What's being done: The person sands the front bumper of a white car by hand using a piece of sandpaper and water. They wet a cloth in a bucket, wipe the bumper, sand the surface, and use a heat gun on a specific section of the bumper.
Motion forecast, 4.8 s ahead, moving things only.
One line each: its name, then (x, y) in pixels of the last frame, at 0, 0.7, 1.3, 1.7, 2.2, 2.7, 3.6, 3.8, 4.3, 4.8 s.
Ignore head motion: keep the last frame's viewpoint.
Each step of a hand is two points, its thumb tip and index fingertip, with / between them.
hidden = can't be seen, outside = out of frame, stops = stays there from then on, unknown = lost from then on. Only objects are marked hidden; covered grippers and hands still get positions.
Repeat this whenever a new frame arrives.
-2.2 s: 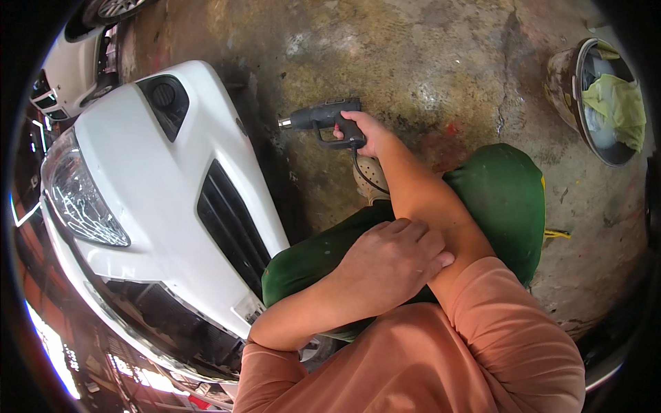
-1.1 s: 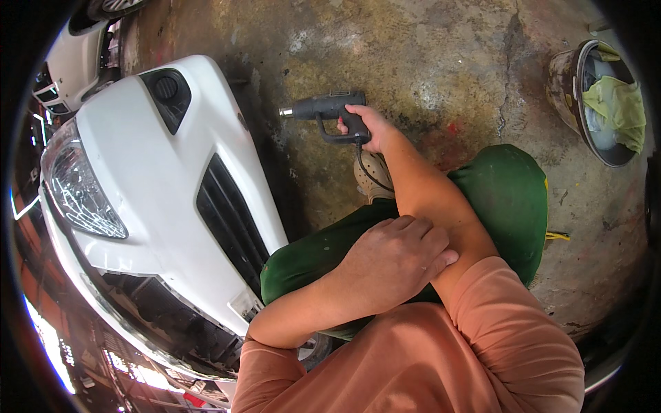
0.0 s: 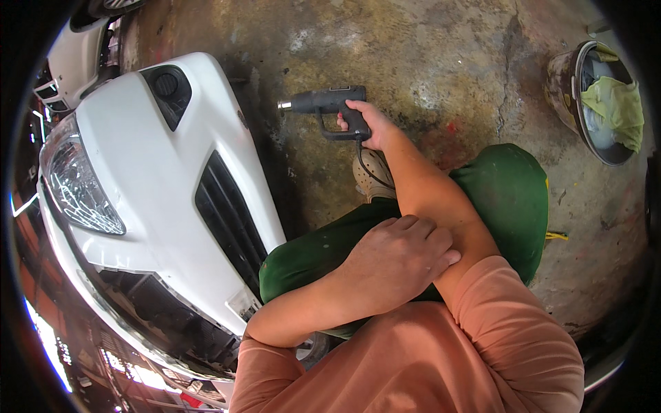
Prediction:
black heat gun: (332, 102) (329, 104) (326, 93) (330, 98) (329, 98) (330, 85) outside outside outside outside
right hand: (347, 103)/(343, 111) (343, 103)/(340, 113) (342, 96)/(337, 107) (344, 100)/(338, 111) (344, 101)/(339, 111) (341, 96)/(337, 101) (510, 1)/outside (543, 19)/(532, 7) (522, 18)/(510, 7) outside

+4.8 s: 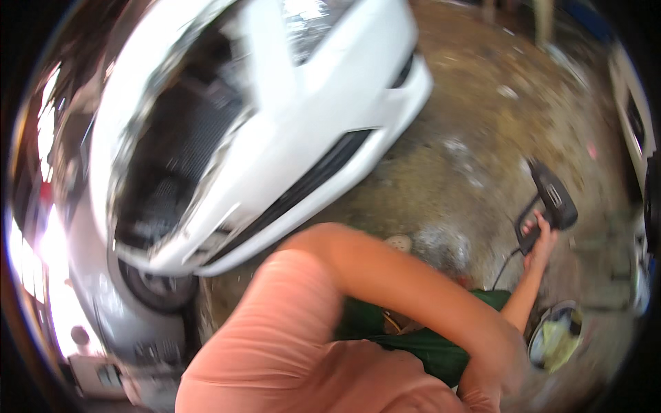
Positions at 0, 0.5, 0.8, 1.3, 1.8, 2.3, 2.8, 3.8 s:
black heat gun: (549, 197) (533, 190) (552, 194) (561, 369) outside outside outside hidden
left hand: (495, 387)/(496, 375) (545, 389)/(550, 377) (347, 246)/(354, 234) (178, 157)/(195, 158) (202, 145)/(198, 137) (202, 139)/(201, 135) (184, 137)/(176, 127) (223, 148)/(238, 152)
right hand: (545, 218)/(547, 214) (535, 204)/(533, 199) (551, 210)/(548, 204) (552, 402)/(557, 380) outside outside (493, 395)/(501, 403) (200, 199)/(188, 177)

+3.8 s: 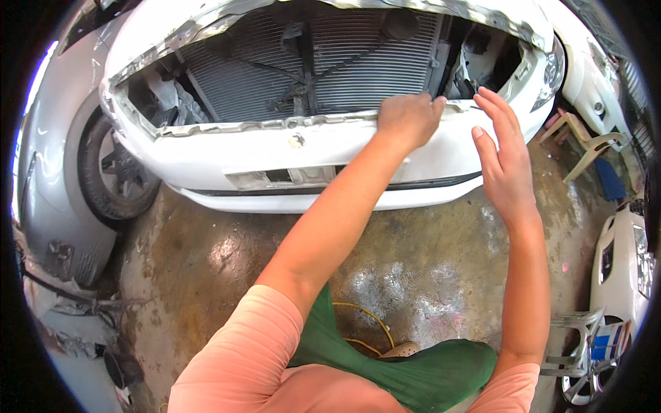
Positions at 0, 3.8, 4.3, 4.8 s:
right hand: (483, 137)/(484, 109) (451, 175)/(459, 176) (487, 154)/(489, 162) (500, 121)/(513, 130)

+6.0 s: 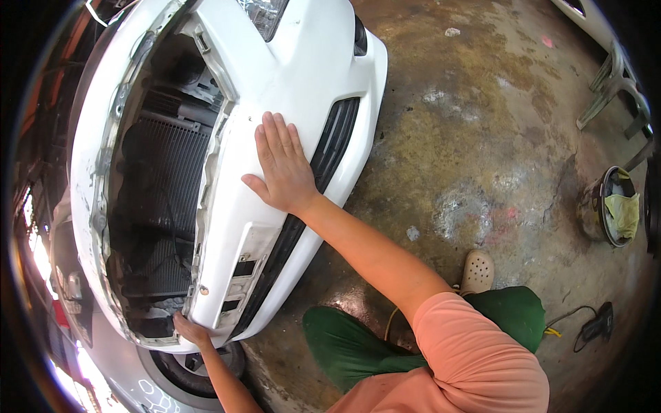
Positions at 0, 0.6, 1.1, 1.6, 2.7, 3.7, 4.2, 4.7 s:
black sandpaper piece: hidden hidden hidden hidden (630, 195) (548, 220) (539, 212) (551, 208)
left hand: (183, 315)/(177, 310) (193, 301)/(174, 296) (191, 288)/(168, 283) (187, 287)/(165, 283) (189, 297)/(167, 295) (179, 307)/(157, 304) (176, 303)/(164, 306) (165, 310)/(163, 308)
right hand: (247, 178)/(263, 127) (355, 215)/(349, 182) (630, 192)/(630, 187) (603, 197)/(608, 203) (638, 195)/(639, 195) (549, 211)/(550, 201) (544, 219)/(543, 205) (560, 209)/(564, 199)

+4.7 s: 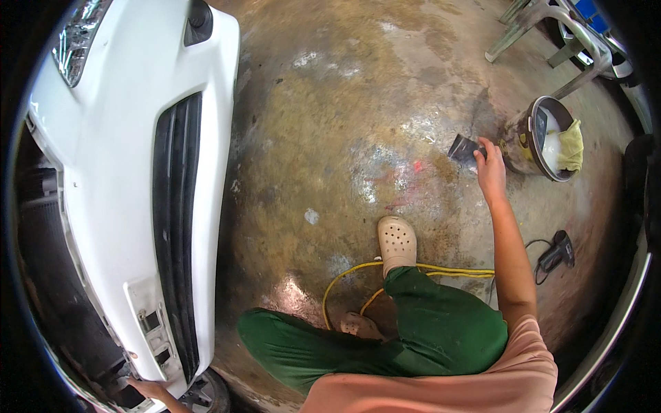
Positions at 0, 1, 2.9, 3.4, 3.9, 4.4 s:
black sandpaper piece: (466, 153) (469, 141) hidden (140, 185) (142, 212) (147, 230)
right hand: (479, 152)/(482, 140) (479, 146)/(472, 127) (327, 172)/(337, 163) (123, 225)/(141, 176) (127, 242)/(138, 194) (131, 246)/(142, 201)

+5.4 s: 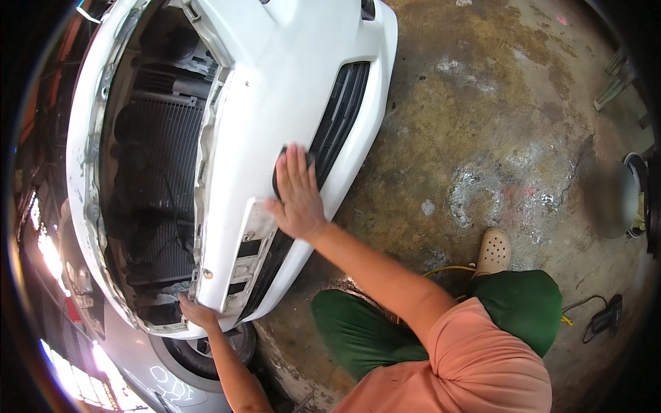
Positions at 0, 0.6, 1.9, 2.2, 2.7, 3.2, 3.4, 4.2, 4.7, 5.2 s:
black sandpaper piece: (292, 170) (303, 84) (274, 180) (276, 137) (265, 179) (283, 168) (303, 91) (316, 79) (326, 42) (320, 41)
right hand: (270, 181)/(287, 138) (273, 114)/(306, 77) (258, 207)/(262, 162) (246, 172)/(266, 126) (251, 205)/(255, 159) (267, 196)/(271, 153) (271, 135)/(299, 93) (286, 98)/(317, 70) (299, 55)/(327, 36) (289, 63)/(318, 39)

